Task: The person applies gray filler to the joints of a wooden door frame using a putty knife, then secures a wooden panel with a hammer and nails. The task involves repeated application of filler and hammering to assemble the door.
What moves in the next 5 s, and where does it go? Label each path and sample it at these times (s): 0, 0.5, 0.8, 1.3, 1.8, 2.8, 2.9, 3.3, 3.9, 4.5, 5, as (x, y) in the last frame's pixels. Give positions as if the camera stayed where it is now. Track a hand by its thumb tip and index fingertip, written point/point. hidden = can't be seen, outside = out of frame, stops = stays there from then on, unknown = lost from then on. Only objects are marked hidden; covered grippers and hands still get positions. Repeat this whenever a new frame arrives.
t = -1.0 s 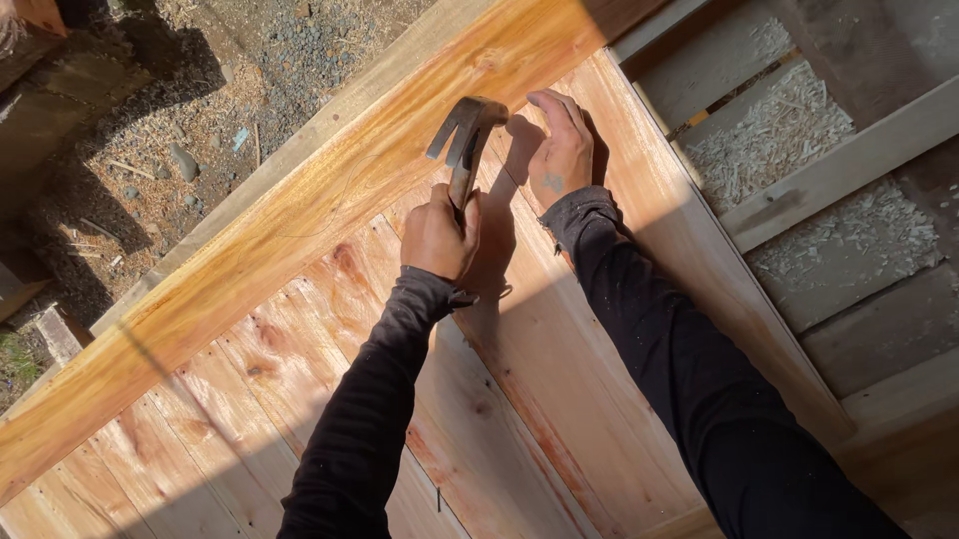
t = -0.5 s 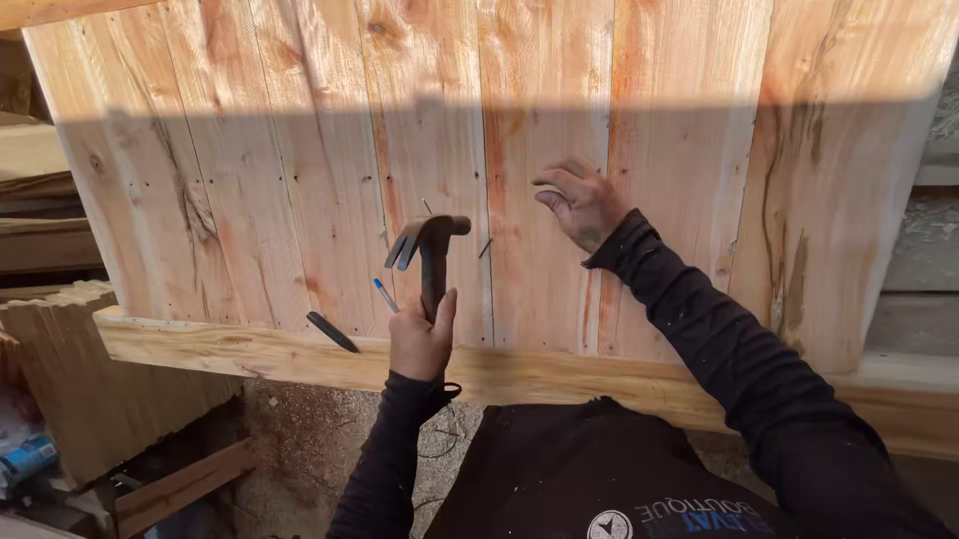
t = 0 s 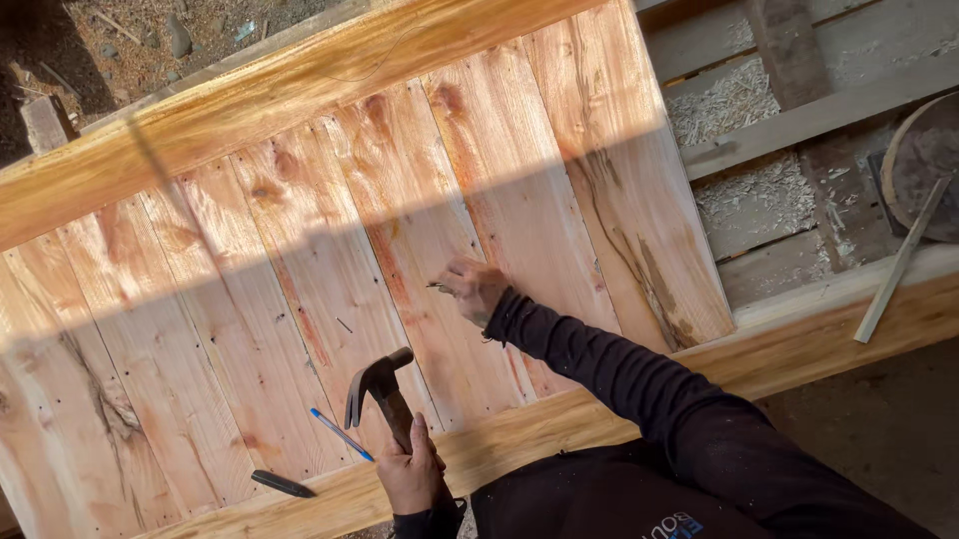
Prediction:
claw hammer with wooden handle: (393, 407) (554, 32) outside outside outside outside outside outside outside outside outside
small steel nail: (435, 284) outside outside hidden hidden hidden hidden hidden hidden hidden hidden
left hand: (419, 415)/(427, 441) (574, 93)/(559, 104) outside outside outside outside outside outside outside outside outside
right hand: (454, 281)/(445, 278) outside outside outside outside outside outside outside outside outside outside

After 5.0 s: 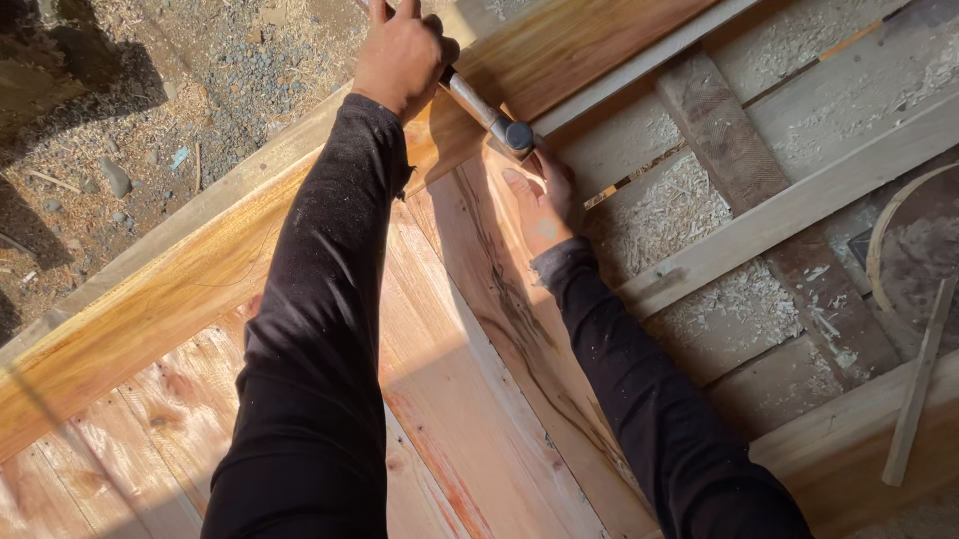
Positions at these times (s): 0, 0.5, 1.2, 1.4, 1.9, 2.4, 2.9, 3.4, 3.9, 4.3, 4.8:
claw hammer with wooden handle: (462, 90) (462, 90) (548, 161) (546, 126) (565, 158) (541, 119) (514, 125) (520, 118) (519, 157) (414, 478) outside
small steel nail: (299, 520) (299, 520) (299, 520) (299, 520) (299, 520) (299, 520) (299, 520) (299, 520) (299, 520) (299, 520) (281, 505)
left hand: (441, 62)/(441, 63) (454, 94)/(435, 79) (524, 190)/(551, 146) (519, 174)/(556, 127) (511, 170)/(558, 134) (519, 158)/(552, 113) (501, 185)/(497, 123) (522, 179)/(515, 112) (515, 204)/(507, 148) (426, 505)/(402, 466) outside
right hand: (507, 178)/(521, 147) (552, 197)/(556, 177) (560, 168)/(562, 149) (552, 169)/(557, 157) (541, 169)/(548, 162) (559, 158)/(571, 141) (560, 163)/(574, 157) (574, 156)/(579, 160) (561, 179)/(567, 160) (531, 211)/(532, 187) (292, 496)/(296, 480)

